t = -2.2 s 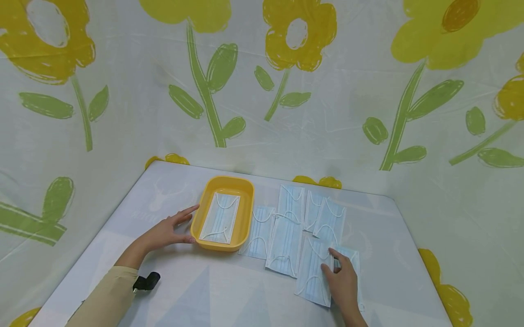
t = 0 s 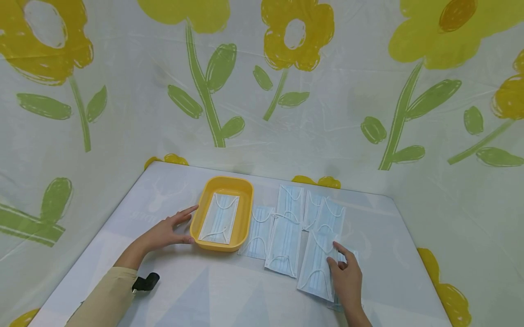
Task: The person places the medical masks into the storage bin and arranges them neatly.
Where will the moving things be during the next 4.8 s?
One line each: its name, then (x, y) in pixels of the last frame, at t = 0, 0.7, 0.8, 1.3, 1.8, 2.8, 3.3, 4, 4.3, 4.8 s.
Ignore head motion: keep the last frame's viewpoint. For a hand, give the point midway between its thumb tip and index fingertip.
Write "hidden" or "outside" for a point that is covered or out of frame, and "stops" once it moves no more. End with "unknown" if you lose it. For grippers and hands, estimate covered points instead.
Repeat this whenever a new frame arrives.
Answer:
light blue medical mask: (318, 264) (319, 260) (319, 259) (316, 256) (311, 252) (298, 244) (291, 242) (282, 237) (277, 233) (271, 230)
right hand: (332, 252) (333, 248) (332, 247) (330, 243) (326, 240) (313, 231) (306, 229) (294, 223) (290, 220) (283, 216)

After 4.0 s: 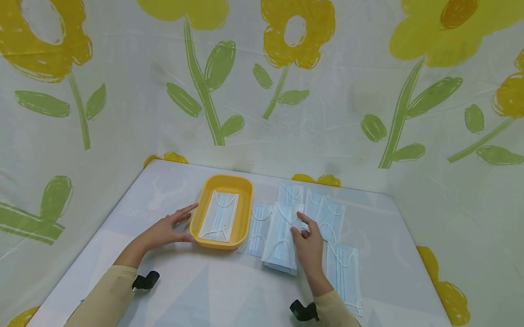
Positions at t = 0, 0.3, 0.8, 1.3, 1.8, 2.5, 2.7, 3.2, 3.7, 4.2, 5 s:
light blue medical mask: (282, 235) (277, 232) (271, 228) (261, 223) (252, 218) (240, 212) (236, 210) (228, 210) (220, 211) (217, 212) (216, 215)
right hand: (294, 221) (290, 218) (283, 215) (272, 209) (260, 204) (248, 197) (244, 196) (234, 197) (225, 197) (221, 201) (220, 203)

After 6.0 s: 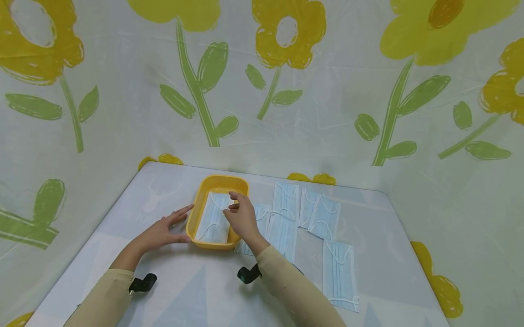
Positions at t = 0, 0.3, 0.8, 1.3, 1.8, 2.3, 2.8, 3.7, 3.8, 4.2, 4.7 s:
right hand: (224, 202) (226, 202) (234, 203) (240, 206) (247, 209) (256, 213) (264, 216) (276, 222) (278, 222) (283, 224) (293, 228)

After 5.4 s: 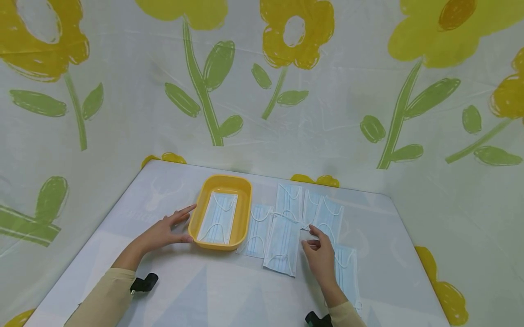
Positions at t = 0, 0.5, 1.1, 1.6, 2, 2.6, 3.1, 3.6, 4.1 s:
right hand: (305, 235) (310, 238) (319, 243) (325, 249) (328, 251) (338, 257) (346, 263) (354, 268) (355, 268)

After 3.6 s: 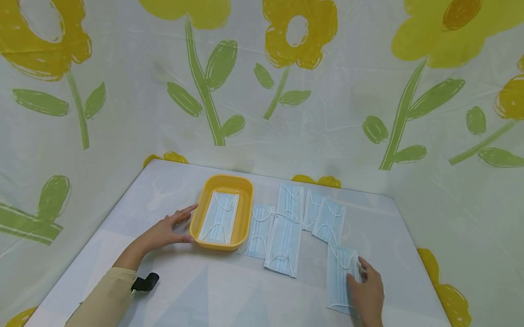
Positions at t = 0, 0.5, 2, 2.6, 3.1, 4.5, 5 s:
light blue medical mask: (344, 279) (343, 280) (342, 280) (342, 280) (344, 276) (339, 267) (327, 260)
right hand: (356, 269) (357, 269) (350, 267) (351, 264) (354, 262) (349, 251) (339, 244)

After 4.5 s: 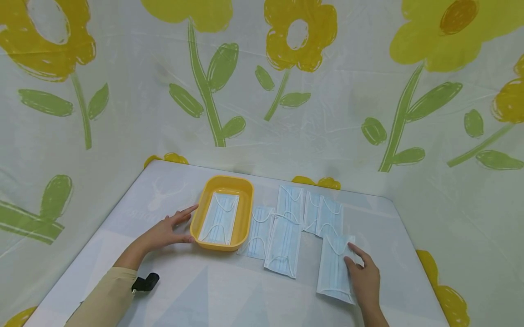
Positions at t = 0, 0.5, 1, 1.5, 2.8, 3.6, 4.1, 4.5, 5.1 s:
light blue medical mask: (338, 268) (327, 260) (316, 253) (307, 248) (285, 236) (277, 232) (270, 228) (265, 225) (256, 221)
right hand: (348, 252) (338, 245) (327, 238) (318, 233) (296, 220) (286, 216) (280, 212) (275, 209) (264, 205)

